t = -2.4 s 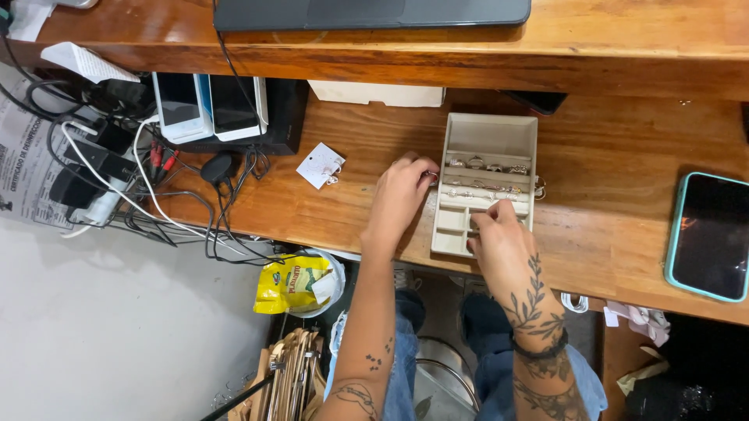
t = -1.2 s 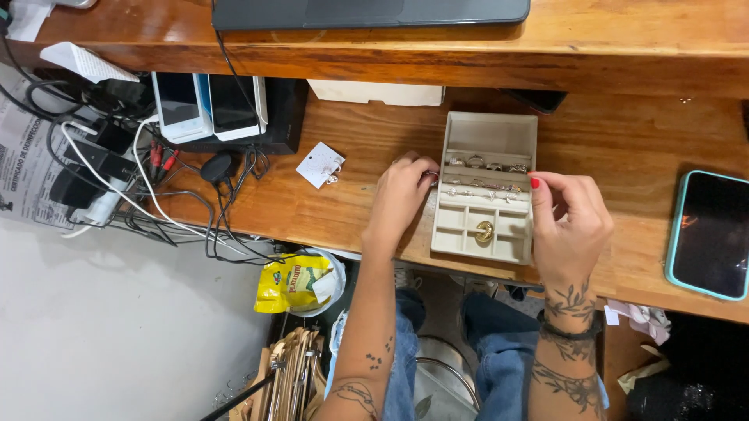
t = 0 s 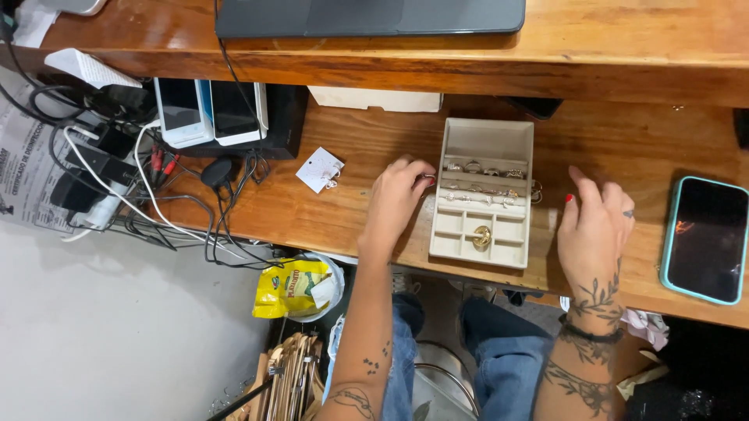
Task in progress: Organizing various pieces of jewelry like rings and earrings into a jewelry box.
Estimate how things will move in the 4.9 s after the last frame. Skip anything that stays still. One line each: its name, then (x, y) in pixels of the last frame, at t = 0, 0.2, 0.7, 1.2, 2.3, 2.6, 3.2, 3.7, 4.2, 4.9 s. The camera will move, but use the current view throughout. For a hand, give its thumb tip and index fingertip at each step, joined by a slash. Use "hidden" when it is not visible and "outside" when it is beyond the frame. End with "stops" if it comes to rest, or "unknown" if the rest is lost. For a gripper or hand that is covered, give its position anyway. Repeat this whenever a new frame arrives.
silver ring with wide top: hidden hidden (445, 169) (492, 158) (453, 176) (453, 176) (451, 176) hidden hidden hidden
thin band ring: hidden hidden (532, 199) (565, 167) (496, 173) (493, 174) (498, 181) (504, 189) (504, 189) hidden
small metal ring: (536, 191) (536, 191) (536, 191) (536, 191) (536, 191) (536, 191) (536, 191) (536, 191) (524, 174) (471, 179)
small silver ring: hidden hidden hidden hidden hidden hidden hidden hidden (418, 195) (422, 222)
left hand: (427, 184)/(430, 175) (428, 185)/(430, 176) (439, 174)/(442, 168) (483, 166)/(484, 158) (449, 181)/(453, 180) (446, 179)/(452, 180) (442, 179)/(448, 185) (441, 169)/(444, 162) (399, 170)/(396, 163) (421, 233)/(425, 219)
right hand: (574, 202)/(571, 172) (546, 214)/(543, 183) (533, 208)/(535, 199) (579, 168)/(589, 168) (508, 175)/(497, 173) (506, 175)/(494, 177) (504, 180)/(496, 180) (596, 146)/(592, 133) (537, 174)/(534, 169) (482, 174)/(479, 173)

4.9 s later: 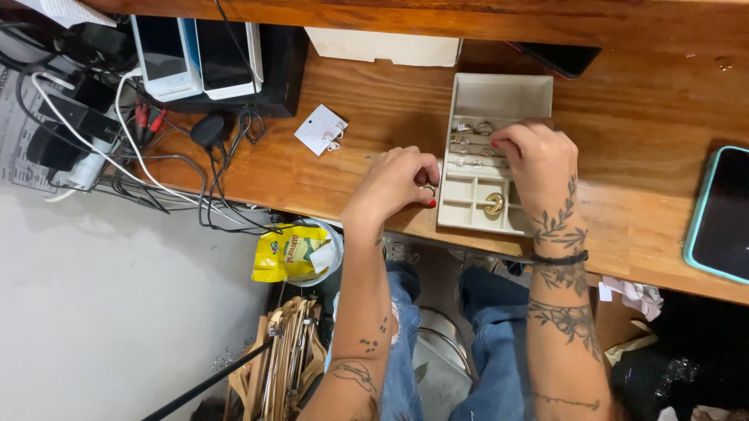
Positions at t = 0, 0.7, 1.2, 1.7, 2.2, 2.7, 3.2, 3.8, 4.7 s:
small silver ring: (429, 191) (481, 131) (492, 124) (487, 142) (487, 143) (486, 145) (485, 143) (483, 143) hidden
left hand: (428, 202)/(433, 187) (474, 134)/(482, 125) (495, 129)/(495, 112) (486, 145)/(493, 134) (486, 146)/(494, 140) (479, 148)/(489, 143) (473, 144)/(486, 142) (473, 144)/(485, 144) (479, 144)/(479, 139)

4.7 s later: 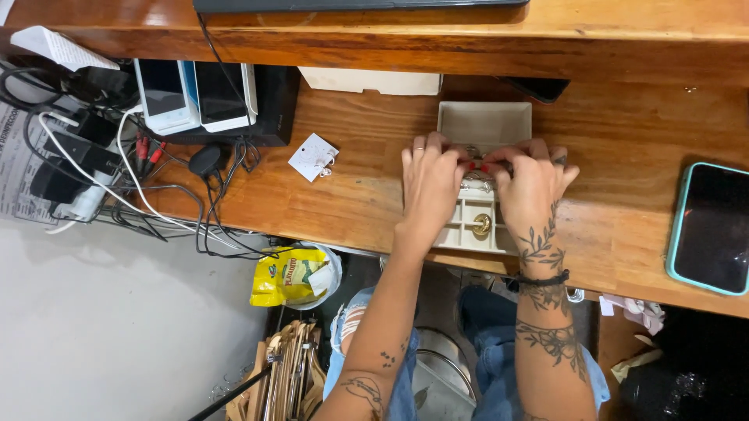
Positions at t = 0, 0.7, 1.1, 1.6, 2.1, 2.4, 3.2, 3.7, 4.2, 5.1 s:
chunky gold ring: (481, 226) (481, 226) (481, 226) (481, 226) (481, 226) (481, 226) (476, 238) (473, 240) (580, 192) (579, 193)
left hand: (464, 167)/(464, 162) (459, 165)/(462, 161) (450, 170)/(457, 167) (459, 147)/(454, 137) (459, 150)/(445, 121) (456, 157)/(443, 126) (481, 185)/(482, 165) (483, 191)/(483, 165) (476, 191)/(480, 165) (476, 190)/(479, 164)
right hand: (493, 168)/(491, 164) (493, 169)/(489, 165) (495, 171)/(493, 167) (539, 150)/(545, 135) (523, 150)/(536, 123) (523, 157)/(535, 133) (475, 252)/(476, 225) (474, 250)/(469, 229) (570, 198)/(586, 175) (569, 180)/(569, 169)

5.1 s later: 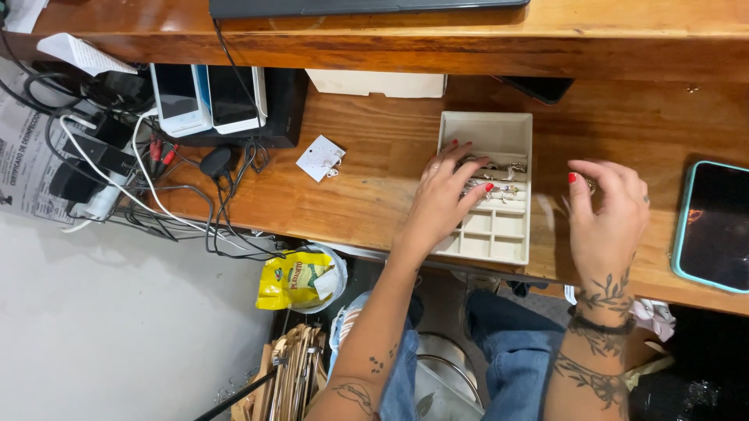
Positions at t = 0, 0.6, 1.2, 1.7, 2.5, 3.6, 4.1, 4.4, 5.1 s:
left hand: (483, 187)/(487, 162) (485, 185)/(488, 160) (485, 185)/(487, 161) (486, 186)/(488, 162) (487, 188)/(489, 162) (489, 188)/(489, 162) (488, 186)/(489, 162) (477, 172)/(479, 153) (490, 201)/(488, 191)
right hand: (576, 177)/(575, 165) (561, 175)/(555, 169) (545, 180)/(539, 172) (539, 184)/(534, 175) (531, 184)/(524, 179) (529, 186)/(521, 181) (529, 186)/(521, 182) (556, 181)/(549, 173) (508, 198)/(505, 194)

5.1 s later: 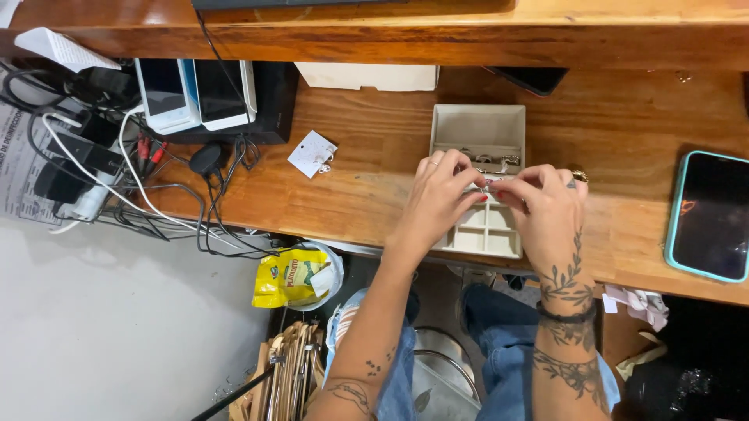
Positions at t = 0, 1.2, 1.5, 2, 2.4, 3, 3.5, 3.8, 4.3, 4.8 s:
silver ring with stone: hidden hidden (482, 183) (441, 157) (402, 181) hidden hidden hidden hidden (399, 179)
thin silver ring: hidden hidden hidden (488, 181) (486, 181) (544, 195) (544, 195) (544, 195) (544, 195) hidden
silver signet ring: hidden hidden hidden hidden hidden (448, 188) (531, 186) (533, 197) hidden hidden
round silver ring: hidden hidden hidden hidden hidden hidden hidden hidden (444, 172) (389, 178)
left hand: (482, 196)/(479, 187) (483, 194)/(478, 186) (481, 194)/(476, 186) (444, 171)/(438, 166) (403, 183)/(396, 180) (444, 196)/(440, 188) (444, 189)/(440, 186) (445, 188)/(440, 186) (442, 169)/(440, 168) (388, 173)/(379, 174)
right hand: (500, 194)/(497, 189) (507, 185)/(503, 177) (493, 189)/(488, 182) (493, 188)/(491, 183) (490, 187)/(488, 182) (456, 191)/(457, 188) (544, 178)/(539, 175) (540, 185)/(550, 177) (476, 191)/(476, 189) (512, 177)/(506, 172)

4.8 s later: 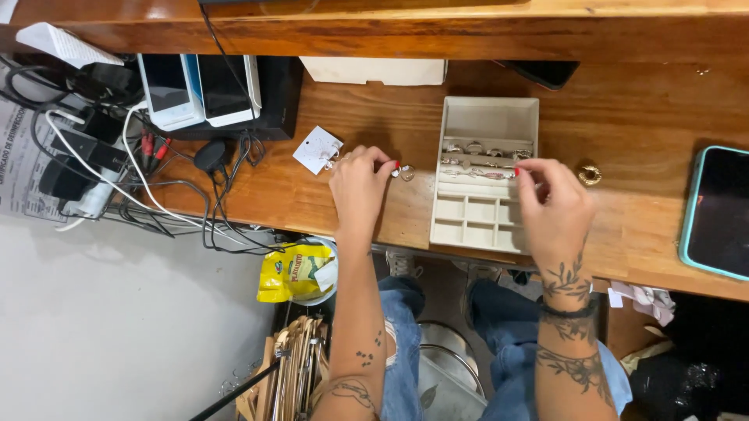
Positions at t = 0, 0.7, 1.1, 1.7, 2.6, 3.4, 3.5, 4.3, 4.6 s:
silver band ring: hidden (502, 174) (544, 167) hidden hidden hidden hidden hidden hidden
slim silver ring: hidden hidden hidden (484, 171) (484, 171) (484, 171) (485, 172) (560, 172) (567, 183)
left hand: (394, 166)/(386, 168) (494, 180)/(493, 174) (496, 179)/(493, 175) (459, 178)/(454, 163) (455, 173)/(450, 171) (430, 162)/(423, 154) (464, 176)/(459, 166) (479, 176)/(475, 165) (478, 174)/(475, 167)
right hand: (522, 171)/(517, 166) (511, 179)/(513, 174) (552, 160)/(557, 160) (564, 170)/(571, 163) (497, 180)/(497, 175) (498, 179)/(498, 175) (499, 178)/(498, 175) (569, 165)/(566, 164) (555, 166)/(561, 155)

